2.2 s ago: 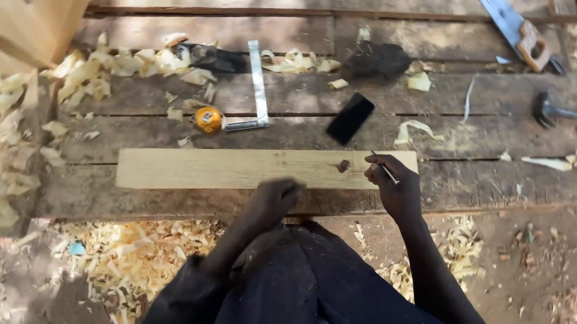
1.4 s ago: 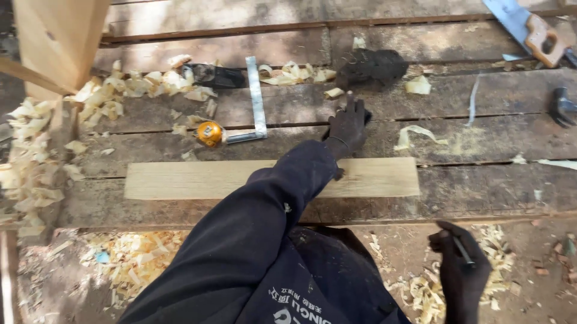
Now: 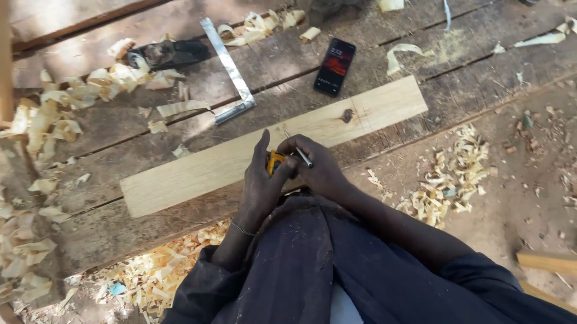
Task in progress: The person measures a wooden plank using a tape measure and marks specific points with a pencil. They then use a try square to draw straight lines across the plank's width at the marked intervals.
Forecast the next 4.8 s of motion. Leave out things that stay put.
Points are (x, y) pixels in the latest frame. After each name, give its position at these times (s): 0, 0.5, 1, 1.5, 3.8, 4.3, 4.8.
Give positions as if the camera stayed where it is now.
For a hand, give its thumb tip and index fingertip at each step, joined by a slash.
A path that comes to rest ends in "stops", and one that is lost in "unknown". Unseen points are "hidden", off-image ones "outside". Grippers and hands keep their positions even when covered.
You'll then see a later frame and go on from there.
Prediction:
yellow-orange tape measure: (275, 162) (272, 172) (146, 195) (148, 192) (132, 194) (135, 192) (127, 194)
silver pencil: (304, 157) (360, 141) (437, 91) (440, 92) hidden hidden hidden
left hand: (295, 160)/(267, 131) (287, 175)/(274, 158) (160, 190)/(162, 184) (162, 188)/(162, 187) (124, 190)/(134, 187) (126, 189)/(134, 186) (114, 197)/(115, 194)
right hand: (286, 154)/(281, 145) (341, 147)/(338, 132) (424, 92)/(421, 85) (421, 91)/(422, 84) unknown

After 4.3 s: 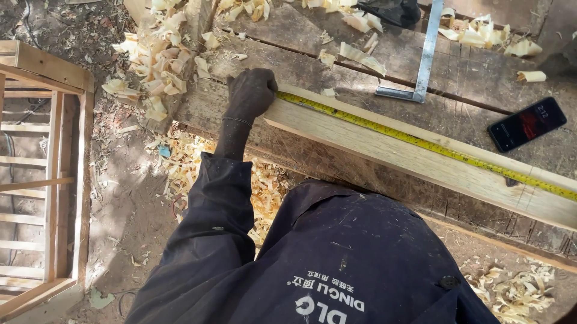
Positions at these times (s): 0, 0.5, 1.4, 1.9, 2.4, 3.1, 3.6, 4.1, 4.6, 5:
yellow-orange tape measure: (260, 95) (249, 90) (238, 87) (239, 86) (238, 86) (243, 89) (246, 92) stops
silver pencil: hidden hidden (326, 98) (327, 94) (326, 94) (325, 94) (339, 108) (339, 110) (341, 110) (349, 107)
left hand: (270, 89)/(277, 92) (264, 89)/(267, 88) (260, 80)/(265, 82) (261, 79)/(268, 83) (259, 78)/(269, 84) (268, 82)/(267, 86) stops

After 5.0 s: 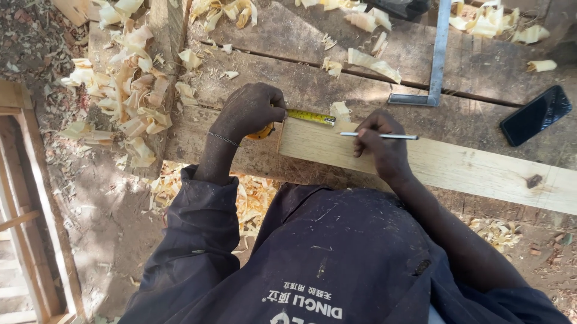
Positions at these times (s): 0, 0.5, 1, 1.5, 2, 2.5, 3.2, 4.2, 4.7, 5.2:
yellow-orange tape measure: (261, 131) (261, 119) (251, 111) (250, 104) (248, 94) stops
metal try square: (438, 59) (438, 59) (441, 57) (444, 52) outside (242, 95) (251, 105) stops
silver pencil: (379, 136) (444, 90) (433, 90) (409, 106) (372, 129) (381, 133) (361, 127) (384, 128) stops
left hand: (284, 115)/(283, 116) (281, 93)/(280, 96) (266, 87)/(263, 92) (289, 71)/(286, 55) (346, 37)/outside (293, 113)/(300, 105) stops
right hand: (364, 122)/(361, 127) (428, 82)/(422, 71) (424, 86)/(436, 73) (437, 79)/(450, 72) (353, 117)/(348, 110) (359, 121)/(358, 103) (346, 123)/(343, 112) (362, 125)/(355, 119) stops

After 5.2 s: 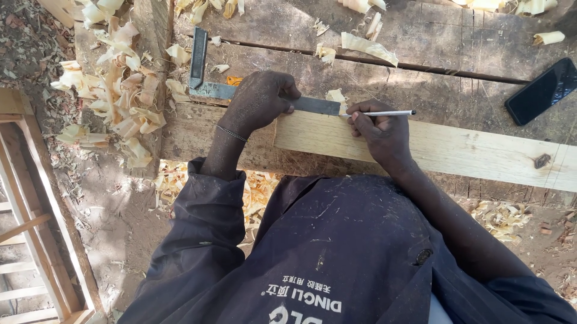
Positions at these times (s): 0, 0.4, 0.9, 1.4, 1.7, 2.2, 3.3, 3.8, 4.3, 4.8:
yellow-orange tape measure: (234, 81) (234, 81) (234, 81) (234, 81) (234, 81) (251, 85) (351, 116) (313, 113) (296, 116) (314, 133)
metal try square: (242, 95) (240, 85) (339, 58) (293, 83) (315, 75) (329, 63) (336, 78) stops
silver pencil: (379, 113) (405, 115) (414, 99) (390, 107) (398, 102) (416, 86) (388, 126) (423, 127) (413, 136) (414, 131)
left hand: (290, 107)/(297, 97) (296, 101)/(302, 90) (317, 54)/(318, 36) (341, 93)/(343, 79) (313, 78)/(312, 66) (261, 92)/(250, 71) (362, 119)/(355, 107) (317, 122)/(310, 114) (302, 116)/(297, 114) (321, 110)/(313, 113)
right hand: (356, 111)/(350, 110) (381, 99)/(372, 91) (396, 91)/(403, 74) (366, 105)/(371, 85) (375, 97)/(380, 80) (390, 85)/(397, 69) (362, 106)/(359, 93) (389, 113)/(388, 105) (398, 118)/(394, 115) (400, 113)/(393, 112)

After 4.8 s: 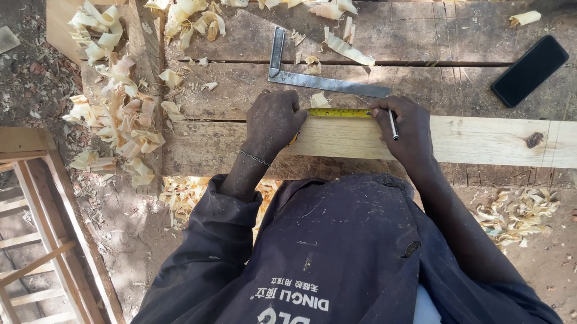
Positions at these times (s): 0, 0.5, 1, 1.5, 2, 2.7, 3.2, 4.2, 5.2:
yellow-orange tape measure: (292, 133) (293, 138) (293, 137) (294, 138) (293, 139) (294, 138) (293, 138) (294, 138) (357, 150)
silver pencil: (392, 122) (387, 124) (386, 124) (387, 125) (419, 119) (410, 125) (396, 128) (432, 107) (514, 99)
left hand: (302, 113)/(295, 117) (306, 110)/(297, 113) (304, 111)/(297, 114) (304, 109)/(298, 112) (304, 109)/(298, 112) (306, 110)/(299, 112) (305, 111)/(298, 113) (308, 110)/(297, 107) (362, 125)/(345, 122)
right hand: (377, 107)/(371, 106) (373, 108)/(365, 107) (371, 108)/(364, 106) (370, 110)/(365, 106) (396, 110)/(387, 105) (387, 120)/(381, 118) (374, 123)/(368, 120) (395, 115)/(388, 129) (505, 112)/(502, 113)

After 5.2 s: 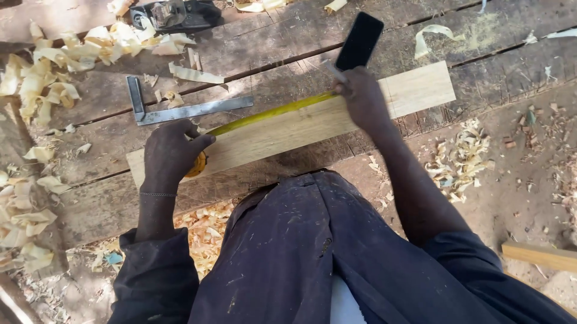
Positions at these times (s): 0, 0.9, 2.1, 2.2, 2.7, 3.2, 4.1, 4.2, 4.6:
yellow-orange tape measure: (196, 164) (198, 163) (193, 154) (193, 153) (193, 153) (194, 156) (153, 175) (149, 178) (130, 191)
silver pencil: (335, 73) (380, 60) (381, 59) (381, 58) (379, 59) (383, 59) (287, 102) (255, 120) (258, 114)
left hand: (211, 139)/(198, 141) (214, 139)/(200, 145) (207, 127)/(192, 131) (208, 127)/(192, 133) (208, 128)/(194, 128) (209, 128)/(193, 136) (145, 141)/(143, 153) (143, 144)/(141, 158) (128, 158)/(126, 171)
right hand: (333, 86)/(334, 87) (378, 74)/(378, 80) (378, 73)/(378, 78) (378, 73)/(378, 78) (376, 74)/(377, 73) (380, 74)/(379, 79) (263, 109)/(263, 114) (231, 122)/(230, 124) (236, 101)/(225, 109)

